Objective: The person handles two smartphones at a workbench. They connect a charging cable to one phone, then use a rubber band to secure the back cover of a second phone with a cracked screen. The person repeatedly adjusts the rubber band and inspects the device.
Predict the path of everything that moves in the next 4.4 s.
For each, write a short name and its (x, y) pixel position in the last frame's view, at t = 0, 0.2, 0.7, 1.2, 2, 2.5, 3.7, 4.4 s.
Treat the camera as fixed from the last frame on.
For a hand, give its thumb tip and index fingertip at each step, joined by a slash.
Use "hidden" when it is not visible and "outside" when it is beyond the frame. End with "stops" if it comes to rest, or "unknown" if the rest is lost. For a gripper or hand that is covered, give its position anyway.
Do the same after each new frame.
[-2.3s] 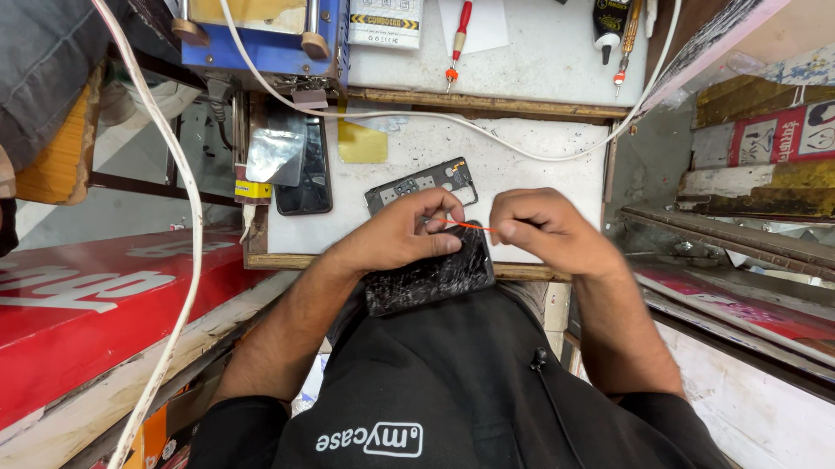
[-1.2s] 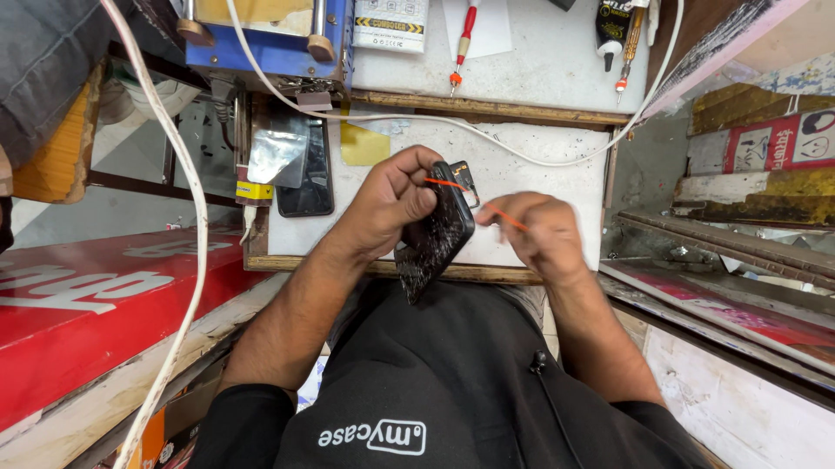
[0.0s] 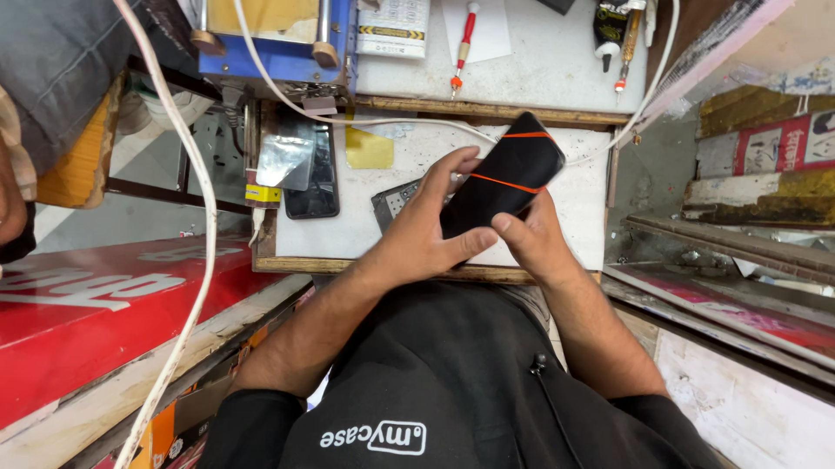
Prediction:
black smartphone with cracked screen: (501, 186) (486, 186) (433, 118) (470, 161) (366, 105) (463, 170) (429, 194) (437, 206)
orange rubber band: (509, 180) (491, 173) (436, 123) (467, 160) (464, 197) (462, 217) (669, 196) (637, 164)
left hand: (498, 238)/(474, 146) (486, 245)/(463, 141) (461, 169)/(396, 96) (483, 197)/(462, 157) (407, 132)/(368, 97) (469, 191)/(447, 167) (419, 197)/(416, 181) (424, 208)/(422, 197)
right hand: (503, 225)/(485, 176) (493, 212)/(486, 174) (477, 236)/(489, 228) (441, 238)/(471, 198) (527, 204)/(529, 207) (488, 215)/(514, 167) (690, 189)/(698, 187) (749, 176)/(764, 151)

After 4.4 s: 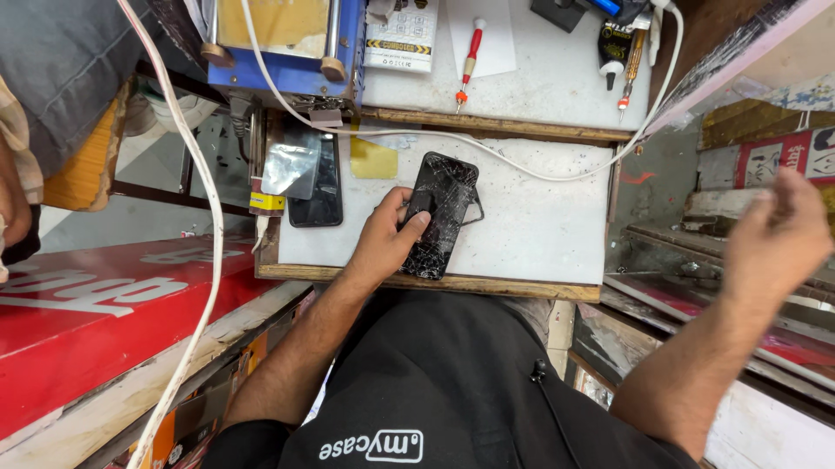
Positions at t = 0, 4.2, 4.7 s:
black smartphone with cracked screen: (438, 215) (436, 239) (425, 228)
left hand: (426, 216)/(424, 205) (422, 236)/(425, 222) (408, 226)/(413, 199)
right hand: (749, 194)/(765, 170) outside outside

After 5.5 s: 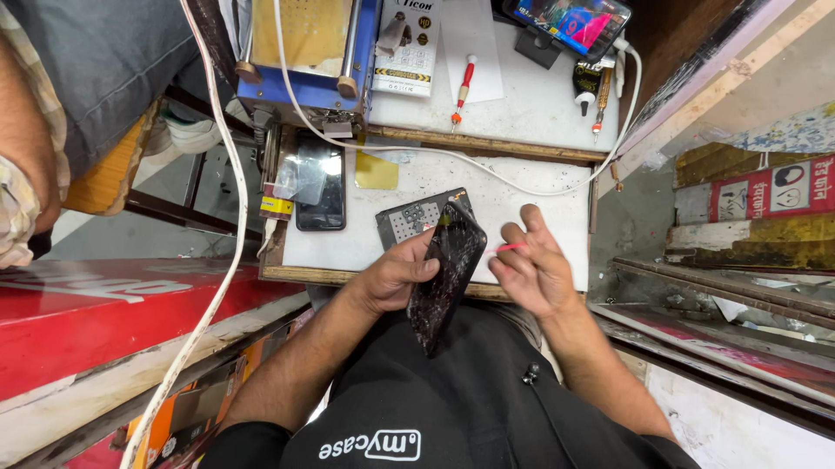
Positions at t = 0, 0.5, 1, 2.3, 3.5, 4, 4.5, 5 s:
black smartphone with cracked screen: (445, 276) (445, 317) (435, 247) (455, 233) (451, 187) (421, 166) (478, 196) (447, 194)
pink rubber band: (510, 248) (497, 251) (447, 202) (457, 215) (452, 187) (424, 158) (481, 194) (448, 168)
left hand: (431, 261)/(462, 234) (444, 311)/(468, 280) (432, 245)/(436, 210) (454, 269)/(458, 203) (464, 223)/(427, 150) (435, 172)/(408, 171) (481, 230)/(466, 183) (447, 202)/(447, 171)
right hand: (523, 247)/(524, 234) (617, 229)/(535, 237) (507, 248)/(499, 262) (471, 231)/(457, 225) (465, 239)/(467, 241) (448, 249)/(461, 223) (455, 253)/(468, 194) (486, 238)/(483, 228)

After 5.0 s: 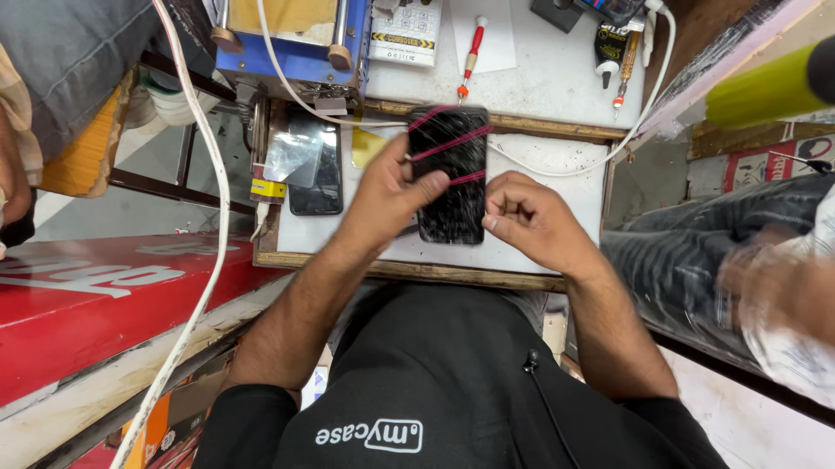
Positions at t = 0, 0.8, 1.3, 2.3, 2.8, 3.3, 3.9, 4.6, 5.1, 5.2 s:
black smartphone with cracked screen: (450, 175) (445, 143) (456, 152) (433, 162) (416, 126) (475, 174) (491, 163) (495, 174) (481, 178) (479, 178)
pink rubber band: (451, 146) (449, 134) (458, 133) (447, 167) (421, 119) (482, 163) (491, 165) (501, 173) (486, 177) (484, 177)
left hand: (450, 183)/(450, 149) (442, 150)/(427, 132) (458, 158)/(443, 142) (426, 156)/(427, 121) (411, 128)/(399, 100) (465, 162)/(460, 132) (453, 191)/(437, 182) (472, 186)/(458, 155) (456, 188)/(443, 168) (453, 188)/(441, 168)
right hand: (491, 221)/(488, 210) (493, 232)/(497, 208) (451, 232)/(481, 202) (522, 203)/(523, 212) (462, 239)/(463, 184) (503, 198)/(504, 165) (509, 185)/(505, 162) (512, 196)/(507, 168) (501, 198)/(497, 171) (500, 198)/(496, 174)

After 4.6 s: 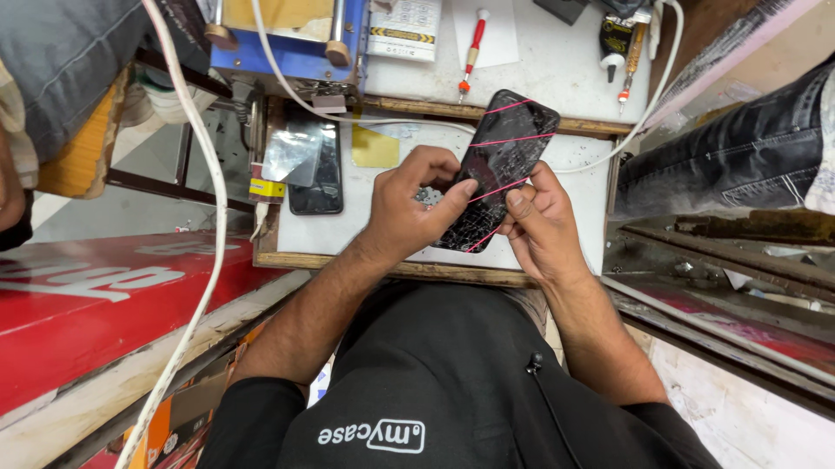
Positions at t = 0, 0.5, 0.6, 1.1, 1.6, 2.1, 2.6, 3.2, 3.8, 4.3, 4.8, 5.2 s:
black smartphone with cracked screen: (496, 171) (482, 174) (480, 175) (473, 186) (444, 222) (461, 213) (466, 218) stops
pink rubber band: (502, 169) (487, 173) (485, 174) (470, 191) (440, 218) (457, 211) (463, 216) stops
left hand: (472, 184)/(458, 152) (456, 185)/(442, 165) (453, 185)/(441, 164) (427, 201)/(415, 161) (459, 221)/(448, 186) (466, 217)/(458, 191) (456, 211)/(454, 192) (468, 221)/(459, 194) (463, 217)/(464, 189) (460, 211)/(460, 179) (457, 204)/(457, 177) (462, 209)/(460, 180)
right hand: (513, 192)/(508, 164) (502, 195)/(498, 167) (501, 194)/(497, 170) (523, 194)/(528, 166) (487, 239)/(486, 215) (487, 220)/(489, 202) (493, 221)/(496, 202) (495, 184)/(477, 194) (500, 171)/(489, 195) (475, 204)/(476, 188) (471, 199)/(475, 189) (495, 180)/(485, 182)

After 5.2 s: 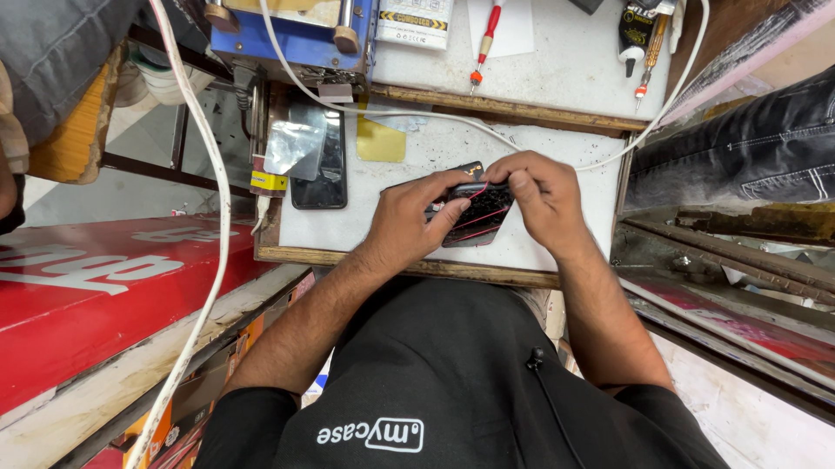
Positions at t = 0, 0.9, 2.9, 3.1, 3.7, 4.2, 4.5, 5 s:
black smartphone with cracked screen: (476, 208) (465, 204) (431, 218) (421, 212) (453, 233) (425, 227) (462, 216) (462, 215)
pink rubber band: (475, 210) (468, 200) (433, 208) (424, 205) (457, 228) (431, 230) (469, 218) (469, 212)
orange rubber band: hidden hidden outside (472, 168) (541, 178) (605, 186) (508, 195) (504, 183)
left hand: (469, 203)/(467, 174) (441, 185)/(453, 174) (427, 215)/(435, 180) (418, 207)/(423, 164) (444, 228)/(462, 186) (419, 228)/(433, 184) (459, 219)/(463, 181) (461, 219)/(458, 189)
right hand: (504, 176)/(492, 176) (506, 191)/(524, 133) outside/(586, 3) (496, 150)/(490, 156) (497, 217)/(488, 228) (777, 151)/(744, 195) (533, 200)/(519, 201) (523, 188)/(495, 188)

